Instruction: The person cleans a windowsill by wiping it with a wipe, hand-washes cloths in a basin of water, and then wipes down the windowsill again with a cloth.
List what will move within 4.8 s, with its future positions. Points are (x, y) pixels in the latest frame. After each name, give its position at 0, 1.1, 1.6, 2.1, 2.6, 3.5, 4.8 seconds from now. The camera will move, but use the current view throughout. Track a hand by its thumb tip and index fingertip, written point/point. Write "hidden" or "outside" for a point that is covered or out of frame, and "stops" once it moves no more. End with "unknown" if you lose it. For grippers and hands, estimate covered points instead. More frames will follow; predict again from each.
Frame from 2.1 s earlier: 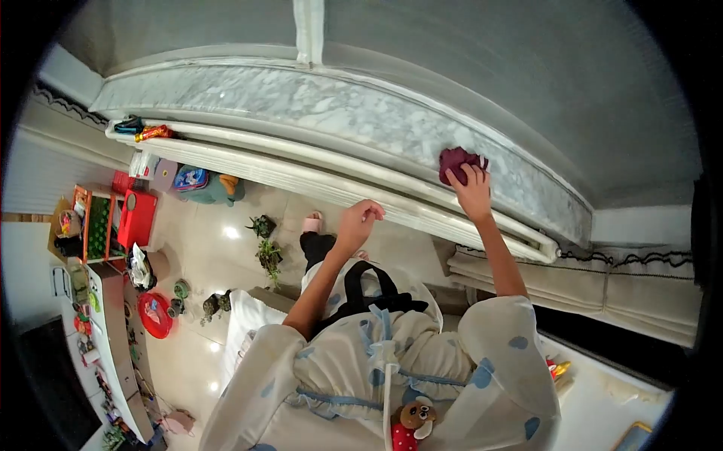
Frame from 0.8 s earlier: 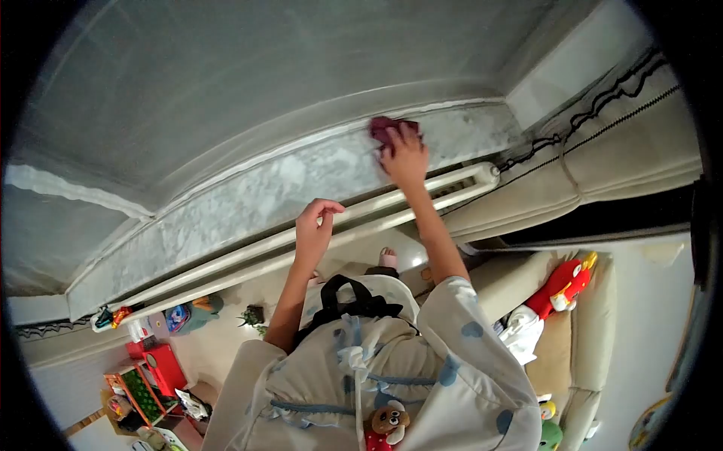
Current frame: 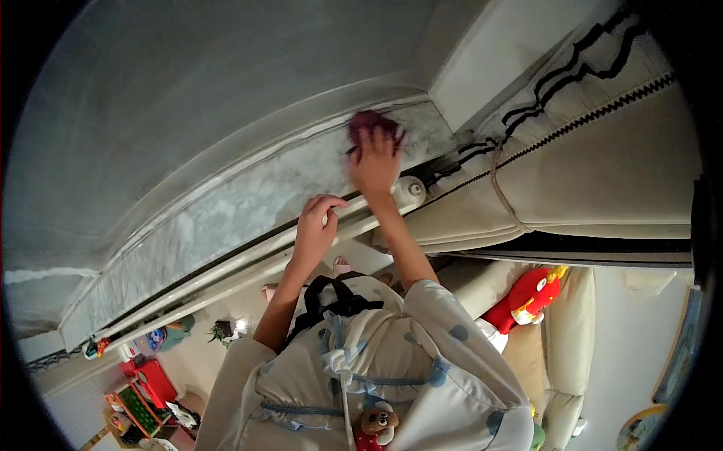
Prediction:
maroon cleaning cloth: (375, 133) (460, 141) (454, 142) (460, 144) (371, 185) (449, 155) (169, 288)
left hand: (330, 213)/(341, 206) (351, 234)/(361, 231) (352, 236)/(362, 232) (347, 239)/(357, 236) (305, 249)/(314, 245) (310, 258)/(317, 252) (166, 351)/(167, 345)
right hand: (358, 151)/(370, 128) (452, 144)/(466, 139) (438, 146)/(457, 138) (453, 139)/(466, 135) (361, 181)/(391, 176) (450, 141)/(466, 144) (159, 283)/(174, 273)

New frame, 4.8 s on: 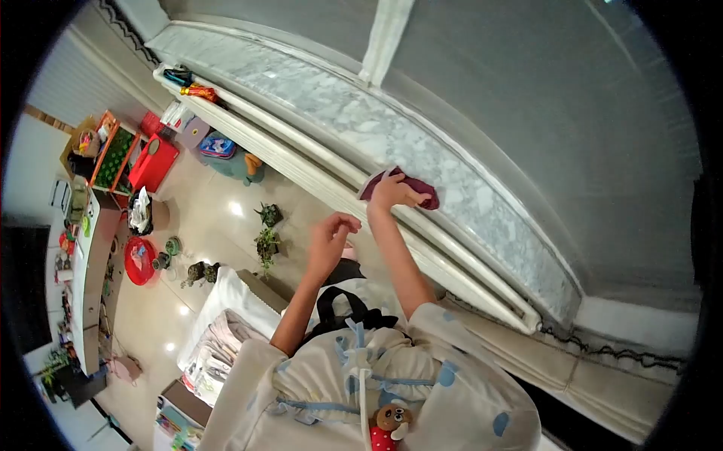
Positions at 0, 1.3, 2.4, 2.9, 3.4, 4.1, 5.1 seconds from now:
maroon cleaning cloth: (402, 189) (346, 142) (230, 74) (220, 70) (203, 60) (159, 46) (265, 76)
left hand: (344, 224)/(355, 222) (265, 176)/(273, 172) (210, 146)/(216, 140) (200, 88)/(199, 79) (197, 63)/(195, 54) (161, 46)/(156, 39) (217, 72)/(230, 59)
right hand: (399, 175)/(429, 195) (330, 161)/(325, 133) (221, 77)/(211, 68) (209, 76)/(203, 65) (192, 69)/(191, 56) (157, 50)/(158, 40) (263, 72)/(277, 61)

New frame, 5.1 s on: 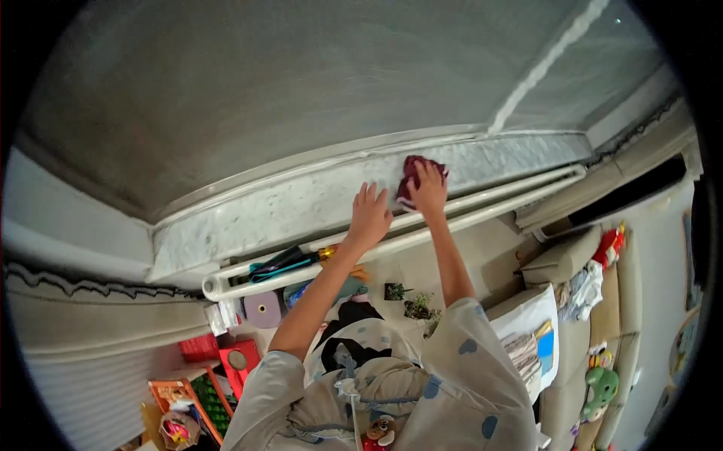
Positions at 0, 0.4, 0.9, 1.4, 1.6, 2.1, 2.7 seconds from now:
maroon cleaning cloth: (421, 180) (386, 180) (493, 164) (498, 158) (481, 164) (299, 209) (332, 237)
left hand: (387, 211)/(383, 190) (439, 186)/(444, 175) (467, 189)/(473, 177) (463, 189)/(470, 183) (421, 206)/(428, 198) (288, 251)/(284, 232) (314, 250)/(301, 239)
right hand: (411, 179)/(418, 162) (400, 184)/(405, 167) (477, 157)/(488, 147) (486, 154)/(493, 146) (465, 157)/(475, 147) (285, 213)/(278, 206) (360, 209)/(334, 218)

